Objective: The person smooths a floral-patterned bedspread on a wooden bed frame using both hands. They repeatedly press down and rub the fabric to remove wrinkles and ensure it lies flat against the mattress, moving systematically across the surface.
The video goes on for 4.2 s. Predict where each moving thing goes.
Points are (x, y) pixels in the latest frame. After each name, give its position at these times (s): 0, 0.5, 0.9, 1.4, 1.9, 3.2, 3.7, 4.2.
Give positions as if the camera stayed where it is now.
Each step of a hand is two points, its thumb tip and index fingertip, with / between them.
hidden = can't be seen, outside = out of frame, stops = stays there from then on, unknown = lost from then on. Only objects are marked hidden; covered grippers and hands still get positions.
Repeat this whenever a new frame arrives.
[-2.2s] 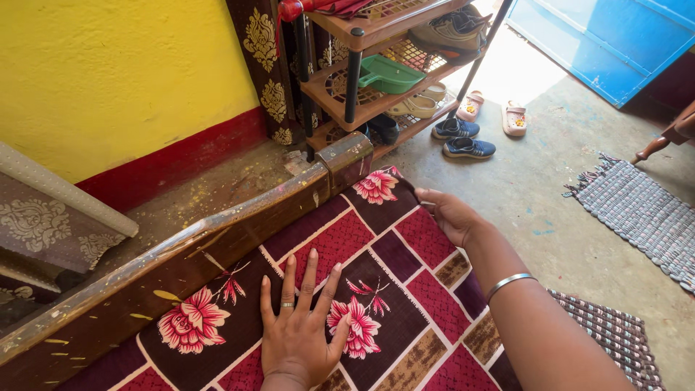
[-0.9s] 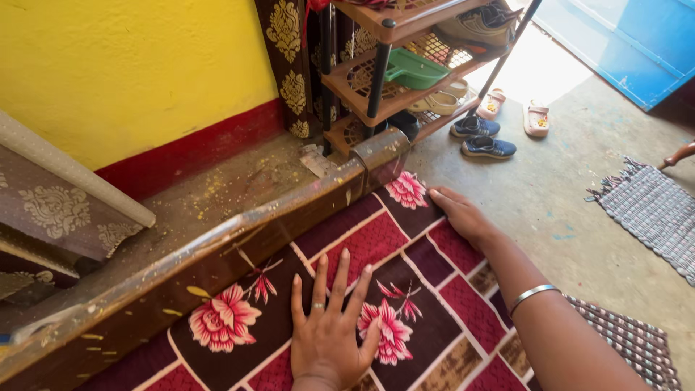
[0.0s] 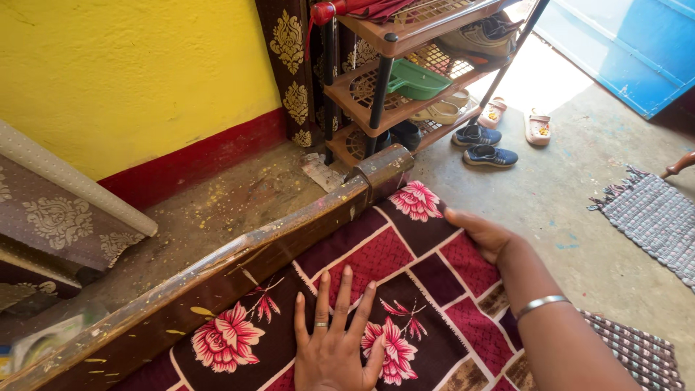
maroon floral patchwork bedspread: (375, 304) (363, 315) (361, 321) (310, 387) outside outside outside outside
left hand: (382, 338)/(371, 284) (380, 337)/(369, 283) (378, 341)/(366, 285) (375, 345)/(355, 289) outside outside outside outside
right hand: (445, 212)/(419, 215) (437, 215)/(440, 209) (393, 270)/(397, 245) (375, 293)/(371, 248) (318, 386)/(330, 326) outside (454, 324)/(452, 304) outside/(448, 356)

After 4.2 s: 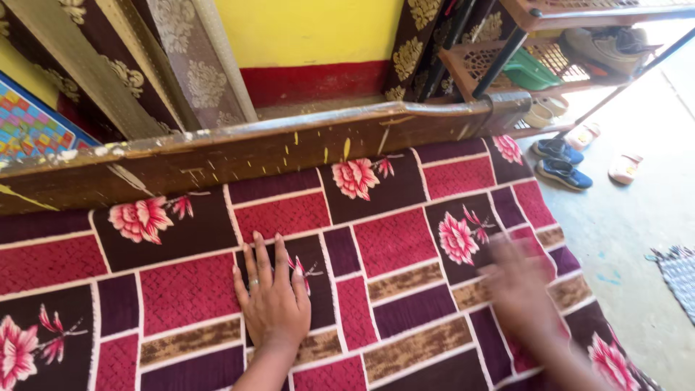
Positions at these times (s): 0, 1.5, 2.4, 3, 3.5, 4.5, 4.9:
maroon floral patchwork bedspread: (337, 282) (357, 290) (359, 293) (349, 296) (361, 294) (342, 300) (296, 314)
left hand: (296, 270)/(276, 235) (349, 294)/(338, 255) (347, 292)/(336, 252) (355, 292)/(343, 252) (353, 294)/(341, 252) (356, 294)/(343, 254) (250, 321)/(238, 278)
right hand: (489, 267)/(493, 233) (601, 322)/(607, 317) (604, 354)/(608, 332) (642, 363)/(631, 364) outside (601, 306)/(618, 300) (369, 273)/(365, 256)

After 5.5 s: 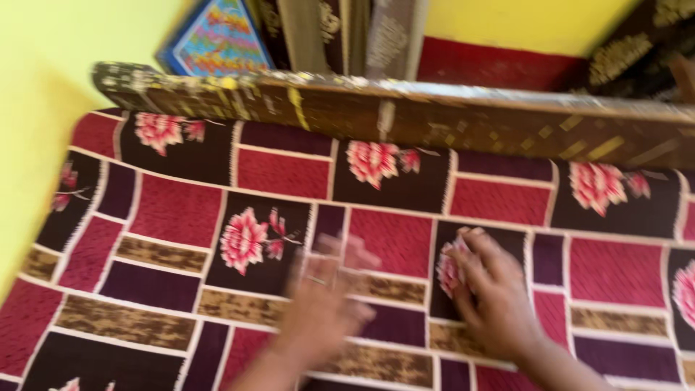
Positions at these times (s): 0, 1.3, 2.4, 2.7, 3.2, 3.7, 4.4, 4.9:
maroon floral patchwork bedspread: (347, 266) (213, 262) (231, 240) (224, 262) (229, 278) (247, 274) (262, 276) (271, 278)
left hand: (365, 308)/(358, 256) (145, 250)/(134, 216) (220, 256)/(199, 212) (224, 262)/(204, 217) (232, 269)/(214, 225) (237, 268)/(215, 223) (229, 265)/(212, 220) (228, 264)/(211, 219)
right hand: (459, 286)/(452, 250) (341, 230)/(308, 206) (328, 248)/(298, 225) (326, 245)/(298, 223) (324, 251)/(299, 217) (235, 324)/(218, 284) (293, 334)/(322, 290) (369, 327)/(398, 291)

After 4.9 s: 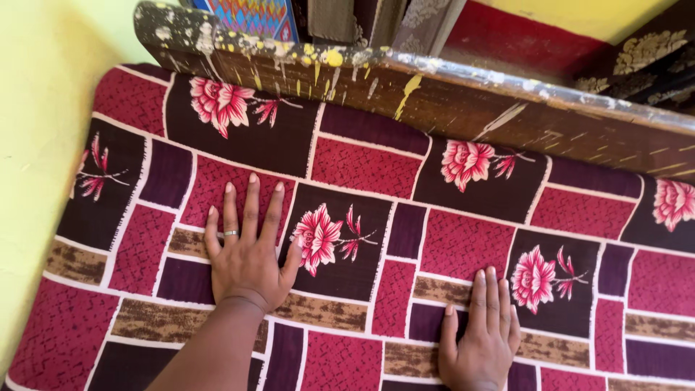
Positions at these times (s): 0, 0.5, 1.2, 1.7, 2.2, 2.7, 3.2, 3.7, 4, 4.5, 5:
maroon floral patchwork bedspread: (347, 255) (334, 265) (292, 290) (278, 313) (266, 335) (257, 343) outside (243, 373) outside outside outside
left hand: (295, 237)/(279, 184) (414, 317)/(406, 271) outside/(327, 362) outside outside outside outside outside outside outside outside
right hand: (454, 310)/(485, 275) (452, 310)/(485, 273) (441, 314)/(470, 273) (442, 313)/(470, 269) (440, 303)/(469, 260) (435, 292)/(460, 252) outside/(49, 385) outside/(453, 358) outside outside outside

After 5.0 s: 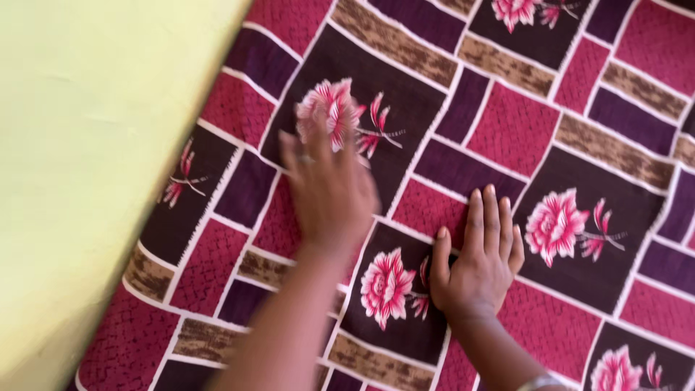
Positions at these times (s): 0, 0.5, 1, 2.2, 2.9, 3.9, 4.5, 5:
maroon floral patchwork bedspread: (424, 206) (420, 209) (414, 193) (441, 222) (452, 242) (430, 258) (444, 268) (442, 279)
left hand: (360, 150)/(341, 99) (316, 228)/(314, 181) (305, 258)/(291, 203) (413, 270)/(402, 222) (422, 270)/(423, 221) (417, 259)/(415, 213) (424, 252)/(422, 206) (422, 243)/(419, 198)
right hand: (444, 231)/(479, 193) (468, 209)/(501, 171) (475, 205)/(508, 167) (440, 216)/(463, 179) (478, 325)/(489, 301) (650, 291)/(694, 267) (487, 341)/(507, 302) (584, 363)/(622, 333)

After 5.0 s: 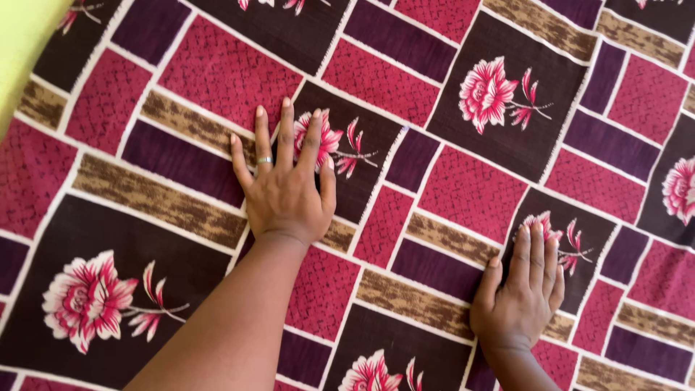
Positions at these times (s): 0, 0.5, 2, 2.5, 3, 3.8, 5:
maroon floral patchwork bedspread: (353, 195) (316, 232) (224, 239) (146, 239) (159, 205) (128, 240) (183, 279)
left hand: (325, 157)/(316, 110) (369, 319)/(353, 267) outside outside outside outside (233, 323)/(179, 284)
right hand: (496, 259)/(529, 227) (501, 250)/(530, 216) (509, 216)/(530, 184) (309, 147)/(319, 113) (206, 162)/(222, 119) (261, 214)/(277, 171) (240, 235)/(268, 178)

